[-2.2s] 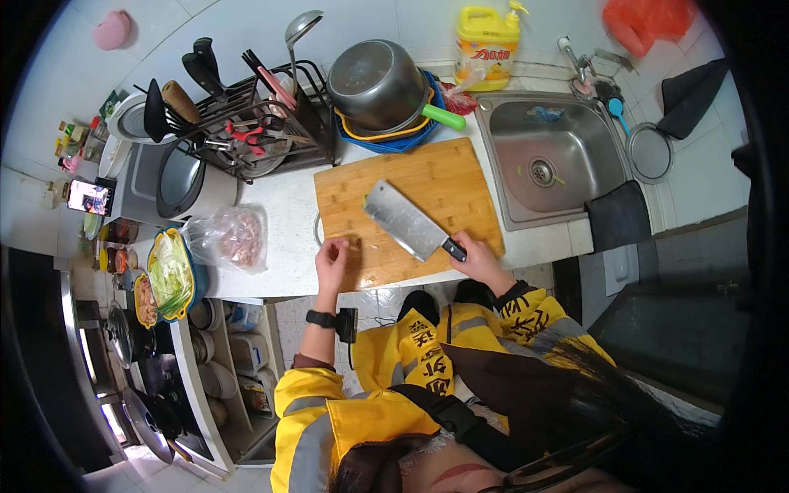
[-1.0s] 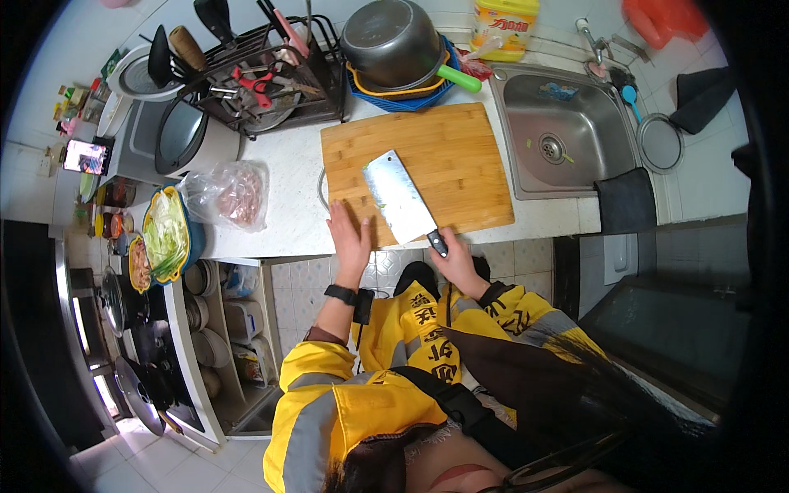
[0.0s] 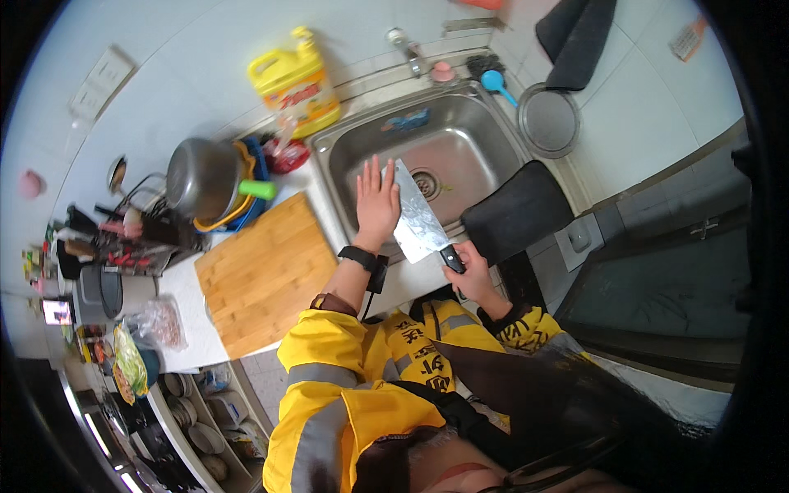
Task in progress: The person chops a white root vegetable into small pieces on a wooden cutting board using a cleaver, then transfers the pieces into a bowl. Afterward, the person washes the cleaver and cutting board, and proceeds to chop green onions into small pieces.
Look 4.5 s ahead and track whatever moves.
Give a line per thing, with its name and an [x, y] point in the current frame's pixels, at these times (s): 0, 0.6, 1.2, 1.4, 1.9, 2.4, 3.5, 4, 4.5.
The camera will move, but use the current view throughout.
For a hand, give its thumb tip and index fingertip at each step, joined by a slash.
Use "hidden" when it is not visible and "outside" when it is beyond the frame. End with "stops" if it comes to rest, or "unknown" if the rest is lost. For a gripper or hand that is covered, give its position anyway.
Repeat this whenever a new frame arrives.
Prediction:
steel cleaver with black handle: [422, 222] [456, 141] [426, 138] [424, 138] [425, 127] [408, 122] [417, 131] [423, 137] [444, 128]
left hand: [395, 187]/[390, 162] [410, 76]/[408, 83] [405, 81]/[413, 89] [402, 97]/[408, 99] [405, 81]/[409, 96] [404, 99]/[404, 107] [386, 94]/[389, 118] [405, 85]/[403, 98] [424, 81]/[429, 61]
right hand: [444, 268]/[451, 252] [490, 174]/[487, 161] [463, 154]/[458, 144] [456, 149]/[449, 139] [455, 139]/[449, 130] [446, 132]/[435, 124] [457, 144]/[443, 133] [455, 139]/[456, 143] [476, 125]/[483, 133]

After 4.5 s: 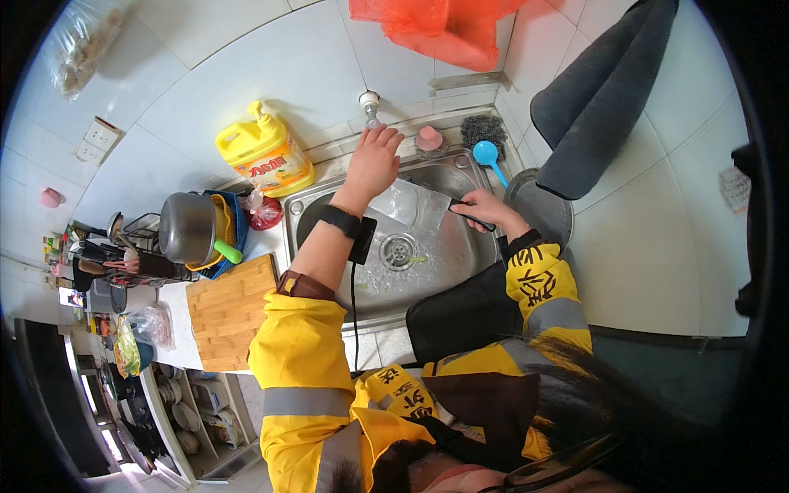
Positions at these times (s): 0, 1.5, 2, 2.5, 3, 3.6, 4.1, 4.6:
steel cleaver with black handle: [417, 207] [347, 270] [362, 311] [391, 281] [404, 278] [408, 260] [408, 237] [381, 265]
left hand: [394, 159]/[403, 135] [256, 321]/[235, 313] [299, 301]/[275, 286] [224, 299]/[209, 294] [290, 270]/[265, 254] [250, 330]/[237, 320] [369, 323]/[354, 295] [251, 324]/[231, 320]
right hand: [453, 208]/[462, 216] [389, 298]/[393, 285] [403, 345]/[410, 333] [429, 323]/[436, 310] [436, 322]/[443, 309] [434, 299]/[442, 288] [437, 284]/[447, 271] [422, 306]/[429, 292]

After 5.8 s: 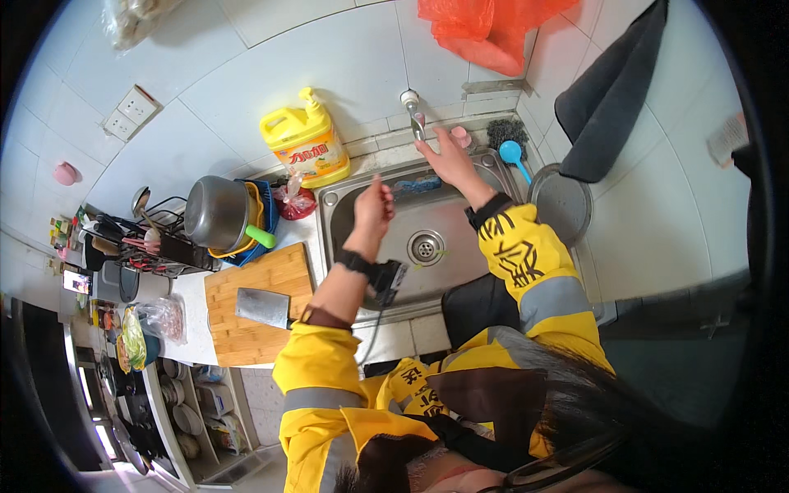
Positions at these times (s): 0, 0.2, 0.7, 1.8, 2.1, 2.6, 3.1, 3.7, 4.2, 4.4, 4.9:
small green vegetable scrap: [423, 261] [423, 261] [423, 261] [423, 261] [423, 261] [402, 254] [407, 260] [413, 266] [416, 277] [423, 245] [540, 400]
left hand: [365, 181]/[374, 195] [409, 172]/[419, 176] [411, 165]/[416, 179] [387, 276]/[382, 264] [379, 293]/[374, 276] [373, 299]/[368, 281] [379, 301]/[373, 284] [382, 301]/[376, 285] [381, 299]/[375, 282] [378, 298]/[374, 281] [352, 282]/[354, 268]
right hand: [416, 157]/[427, 141] [415, 133]/[419, 118] [408, 169]/[410, 176] [434, 262]/[432, 257] [429, 268]/[424, 263] [408, 265]/[408, 263] [421, 253]/[418, 251] [423, 278]/[415, 274] [416, 287]/[417, 287] [422, 250]/[422, 249] [525, 380]/[528, 374]

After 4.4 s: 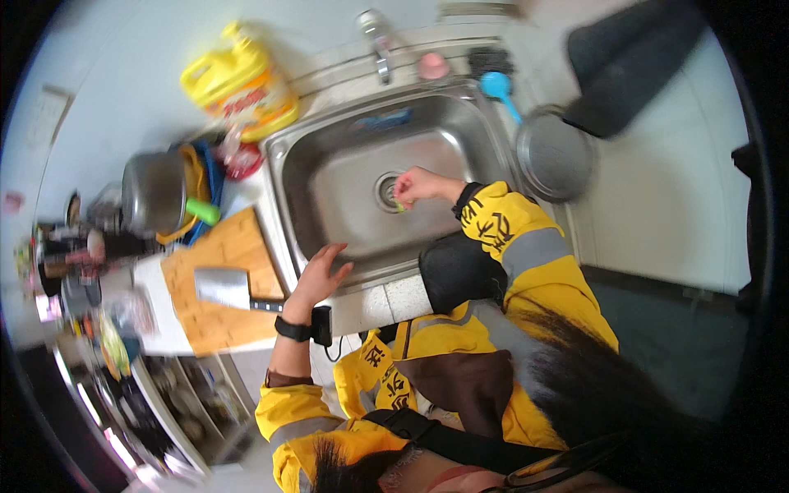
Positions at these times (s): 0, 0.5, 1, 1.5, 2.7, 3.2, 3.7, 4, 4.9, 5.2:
small green vegetable scrap: [399, 205] [513, 338] hidden hidden hidden hidden hidden hidden hidden hidden
bunch of green onions: hidden hidden hidden hidden [128, 364] [128, 364] [128, 364] [126, 366] [115, 367] [200, 335]
left hand: [350, 265]/[344, 244] [319, 244]/[319, 226] [354, 236]/[338, 226] [359, 268]/[351, 247] [271, 321]/[265, 305] [225, 362]/[229, 370] [198, 371]/[189, 367] [138, 367]/[129, 359] [117, 362]/[113, 358] [209, 333]/[210, 324]
right hand: [396, 201]/[395, 200] [516, 344]/[518, 338] [504, 418]/[507, 417] [508, 376]/[515, 374] [364, 264]/[367, 260] [325, 236]/[344, 247] [274, 257]/[286, 265] [246, 281]/[236, 271] [275, 298]/[265, 280] [281, 295]/[270, 282]

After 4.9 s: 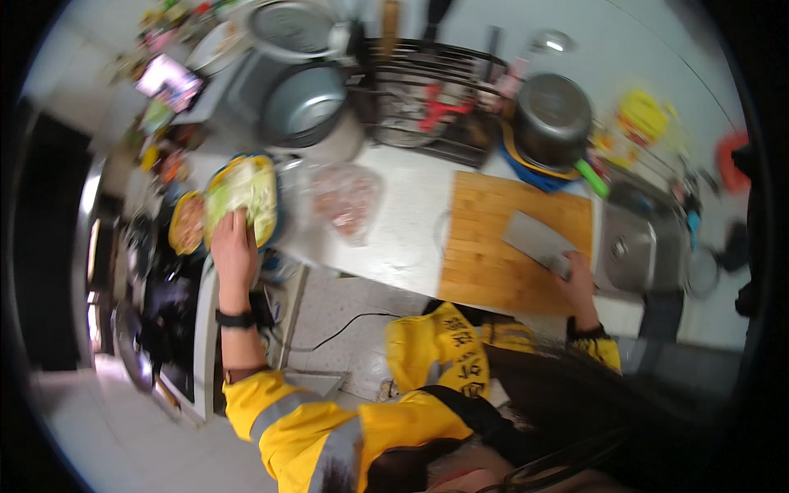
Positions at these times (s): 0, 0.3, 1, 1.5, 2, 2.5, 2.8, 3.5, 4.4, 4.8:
steel cleaver with black handle: [542, 244] [544, 245] [584, 244] [574, 241] [576, 243] [555, 245] [530, 253] [522, 239] [565, 240] [562, 240]
bunch of green onions: [234, 232] [458, 268] [497, 226] [498, 226] [497, 230] [500, 237] [504, 232] [511, 225] [526, 232] [530, 234]
left hand: [252, 227]/[250, 217] [472, 272]/[478, 263] [509, 238]/[519, 212] [507, 237]/[519, 214] [515, 235]/[523, 220] [495, 247]/[499, 228] [492, 246]/[493, 237] [487, 241]/[490, 235] [523, 241]/[524, 221] [528, 243]/[530, 225]
right hand: [558, 272]/[565, 253] [558, 272]/[562, 257] [588, 282]/[591, 265] [577, 278]/[579, 261] [577, 283]/[582, 268] [562, 289]/[565, 272] [540, 295]/[542, 278] [532, 278]/[536, 272] [567, 276]/[570, 273] [566, 280]/[569, 275]

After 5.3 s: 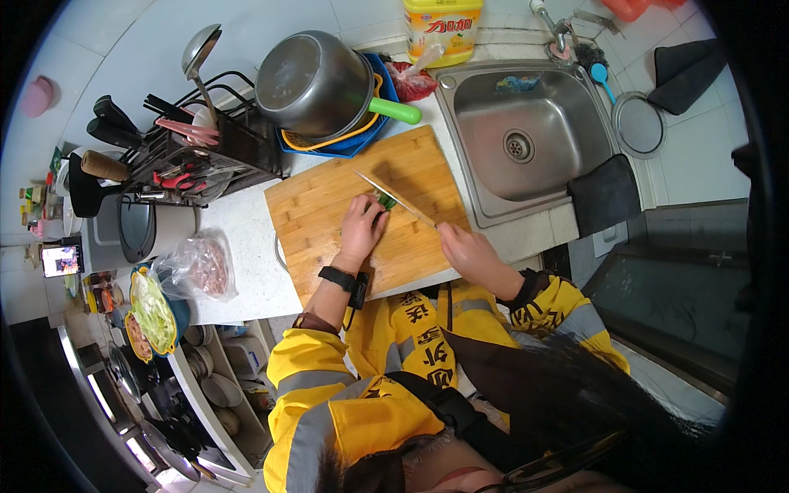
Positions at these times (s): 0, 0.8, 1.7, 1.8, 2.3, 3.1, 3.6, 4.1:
steel cleaver with black handle: [402, 203] [401, 216] [400, 215] [400, 215] [394, 214] [392, 217] [382, 211] [385, 204]
right hand: [445, 242]/[447, 235] [447, 257]/[445, 247] [442, 247]/[441, 240] [439, 246]/[439, 238] [439, 245]/[437, 237] [431, 244]/[427, 230] [430, 243]/[430, 234] [421, 236]/[422, 229]

